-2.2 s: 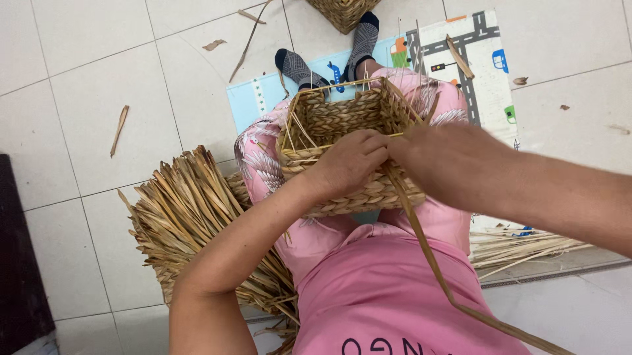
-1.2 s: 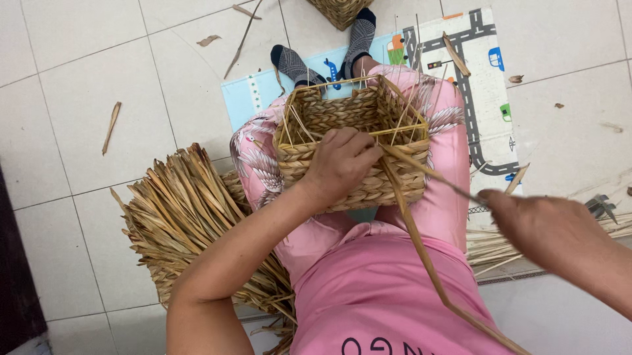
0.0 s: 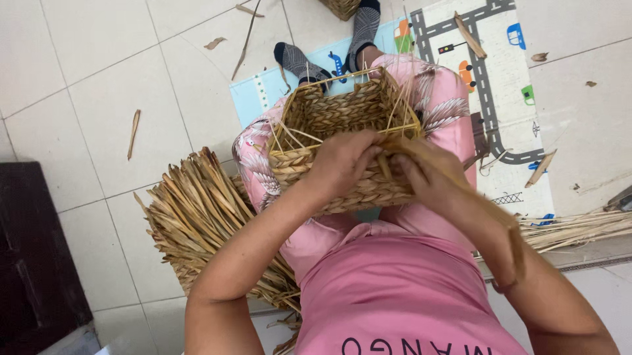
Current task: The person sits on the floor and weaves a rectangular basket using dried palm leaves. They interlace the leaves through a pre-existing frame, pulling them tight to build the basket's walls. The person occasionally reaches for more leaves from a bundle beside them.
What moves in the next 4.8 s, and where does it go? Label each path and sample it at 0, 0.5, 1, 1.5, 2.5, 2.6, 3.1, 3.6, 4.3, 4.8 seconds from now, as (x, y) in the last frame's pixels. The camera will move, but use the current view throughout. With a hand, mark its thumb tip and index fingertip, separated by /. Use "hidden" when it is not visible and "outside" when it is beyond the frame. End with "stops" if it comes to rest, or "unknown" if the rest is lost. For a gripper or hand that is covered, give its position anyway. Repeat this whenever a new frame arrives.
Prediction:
long dried palm strand: (479, 202) (517, 263) (482, 136) (495, 158) (481, 99) (443, 110) (433, 180) (517, 165) (488, 92) (448, 168)
brown dried palm strand: (385, 168) (383, 165) (382, 163) hidden hidden hidden (412, 140) hidden hidden hidden
left hand: (378, 150)/(380, 139) (375, 148)/(381, 139) (371, 143)/(374, 136) (376, 150)/(388, 138) (387, 138)/(384, 134) (390, 140)/(394, 128) (398, 134)/(392, 136) (401, 145)/(391, 142) (402, 142)/(396, 135) (396, 141)/(402, 130)
right hand: (401, 158)/(389, 142) (421, 176)/(417, 156) (401, 145)/(396, 134) (397, 178)/(410, 166) (430, 132)/(409, 147) (448, 138)/(425, 139) (425, 145)/(432, 142) (423, 155)/(424, 146) (421, 157)/(422, 152) (410, 147)/(413, 140)

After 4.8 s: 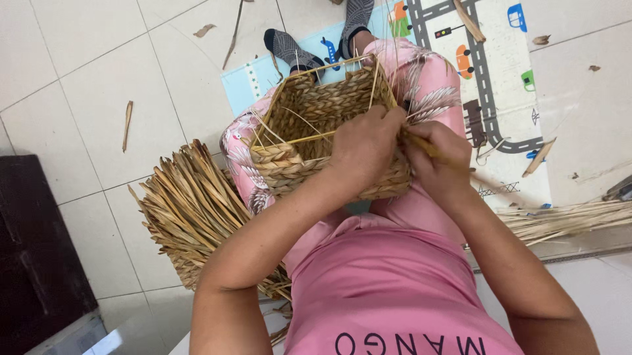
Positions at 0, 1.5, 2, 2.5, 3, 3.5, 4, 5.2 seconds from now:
rectangular woven basket: (331, 130) (336, 134) (337, 132) (337, 132) (336, 133) (334, 134) (342, 133) (357, 156)
long dried palm strand: (444, 160) (403, 213) (381, 207) (367, 194) (387, 164) (474, 107) (501, 115) (406, 211)
left hand: (390, 133)/(397, 121) (393, 129)/(398, 115) (395, 131)/(401, 114) (396, 129)/(401, 113) (394, 131)/(400, 114) (391, 96)/(385, 60) (411, 119)/(416, 114) (331, 229)/(332, 215)
right hand: (406, 138)/(409, 132) (429, 111)/(429, 108) (443, 108)/(443, 95) (458, 94)/(456, 84) (466, 88)/(470, 79) (527, 102)/(528, 90) (605, 107)/(575, 119) (475, 63)/(454, 62)

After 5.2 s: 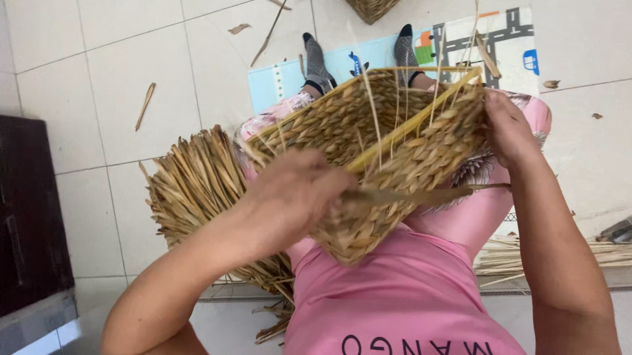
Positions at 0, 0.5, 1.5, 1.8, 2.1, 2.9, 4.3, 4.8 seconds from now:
rectangular woven basket: (375, 153) (400, 126) (395, 116) (388, 115) (381, 117) (367, 121) (374, 121) (375, 117)
long dried palm strand: (425, 195) (387, 188) (289, 192) (316, 186) (275, 158) (304, 182) stops
brown dried palm strand: hidden hidden hidden (380, 101) (404, 107) (337, 132) (358, 126) (368, 111)
wide tan palm leaf: hidden hidden hidden hidden hidden (191, 182) (153, 164) (295, 149)
left hand: (350, 203)/(353, 190) (299, 143)/(301, 139) (305, 136)/(302, 134) (310, 143)/(308, 138) (308, 140)/(305, 136) (216, 204)/(213, 205) (182, 153)/(186, 153) (226, 152)/(227, 150)
right hand: (491, 94)/(471, 92) (481, 134)/(500, 116) (332, 170)/(324, 129) (380, 128)/(382, 98) (371, 160)/(372, 156) (361, 162)/(358, 143) (338, 195)/(328, 179) (410, 136)/(410, 137)

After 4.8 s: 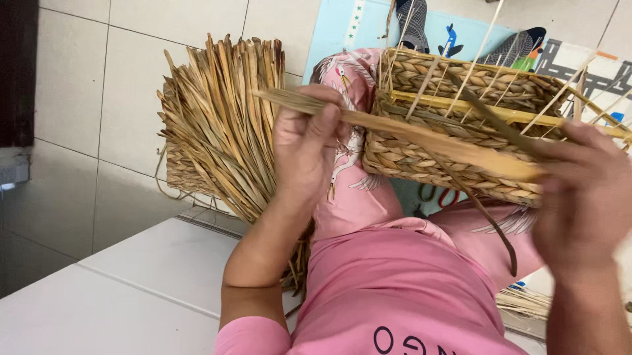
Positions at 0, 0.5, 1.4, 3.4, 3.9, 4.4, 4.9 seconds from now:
rectangular woven basket: (494, 128) (494, 128) (494, 128) (494, 128) (494, 128) (494, 128) (505, 137)
brown dried palm strand: (499, 123) (511, 143) stops
wide tan palm leaf: (415, 135) (468, 146) hidden hidden hidden hidden hidden
wide golden palm leaf: hidden hidden hidden outside (499, 156) (529, 189) (571, 177)
left hand: (344, 108)/(345, 106) (314, 94)/(317, 84) (215, 126)/(192, 116) (98, 47)/(120, 19) (408, 142)/(413, 120) (430, 171)/(436, 164) (411, 122)/(413, 113)
right hand: (544, 174)/(544, 176) (571, 193)/(573, 186) (367, 234)/(356, 209) (387, 208)/(379, 191) (551, 178)/(542, 182) (454, 197)/(461, 169) (443, 142)/(451, 132)

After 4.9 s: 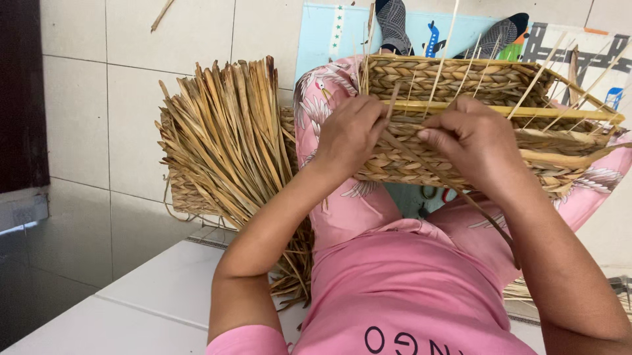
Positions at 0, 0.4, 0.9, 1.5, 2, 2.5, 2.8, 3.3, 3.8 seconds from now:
brown dried palm strand: (543, 136) (543, 136) (543, 136) (543, 136) (543, 136) (515, 144) (563, 153) (524, 168) (490, 181)
wide golden palm leaf: (548, 158) (524, 144) (528, 161) (523, 169) (527, 168) (524, 157) (532, 165) (539, 202) (540, 206)
left hand: (384, 122)/(385, 112) (378, 123)/(383, 117) (389, 115)/(402, 100) (383, 123)/(393, 112) (379, 126)/(392, 116) (382, 123)/(388, 117) (395, 123)/(400, 118) (390, 133)/(389, 125) (390, 134)/(391, 128)
right hand: (419, 137)/(425, 126) (389, 127)/(401, 119) (406, 136)/(409, 125) (387, 145)/(372, 133) (391, 150)/(380, 139) (411, 160)/(415, 151) (442, 120)/(441, 112) (407, 124)/(406, 109) (402, 128)/(401, 124)

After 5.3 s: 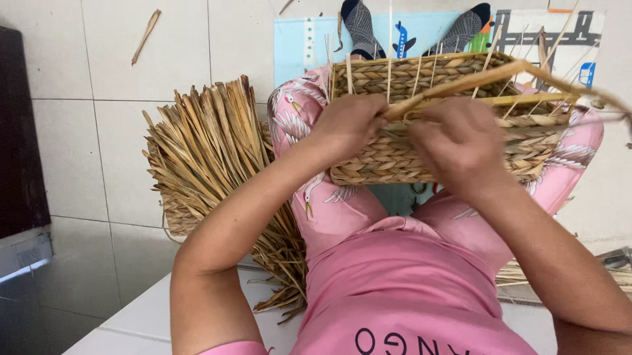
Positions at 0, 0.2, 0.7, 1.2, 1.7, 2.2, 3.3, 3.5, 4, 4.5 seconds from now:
long dried palm strand: (444, 197) (433, 180) (413, 195) (412, 200) (423, 194) (399, 156) hidden hidden hidden hidden
brown dried palm strand: hidden (521, 156) (426, 160) (464, 186) (473, 179) (406, 156) (487, 127) (549, 117) (522, 122) (551, 152)
wide golden palm leaf: (499, 72) (497, 97) (488, 99) (464, 147) (496, 145) (501, 131) (524, 175) (530, 178) (544, 176) (512, 105)
left hand: (385, 121)/(382, 117) (379, 127)/(379, 122) (383, 129)/(385, 123) (389, 121)/(382, 117) (387, 112)/(391, 105) (392, 128)/(400, 119) (400, 129)/(404, 121) (400, 125)/(397, 123) (411, 131)/(415, 121) (414, 119)/(414, 106)
right hand: (415, 124)/(419, 117) (399, 122)/(395, 94) (421, 137)/(422, 126) (473, 156)/(476, 148) (515, 159)/(523, 148) (402, 170)/(415, 157) (426, 146)/(428, 140) (444, 130)/(448, 118) (437, 158)/(447, 144) (433, 137)/(436, 133)

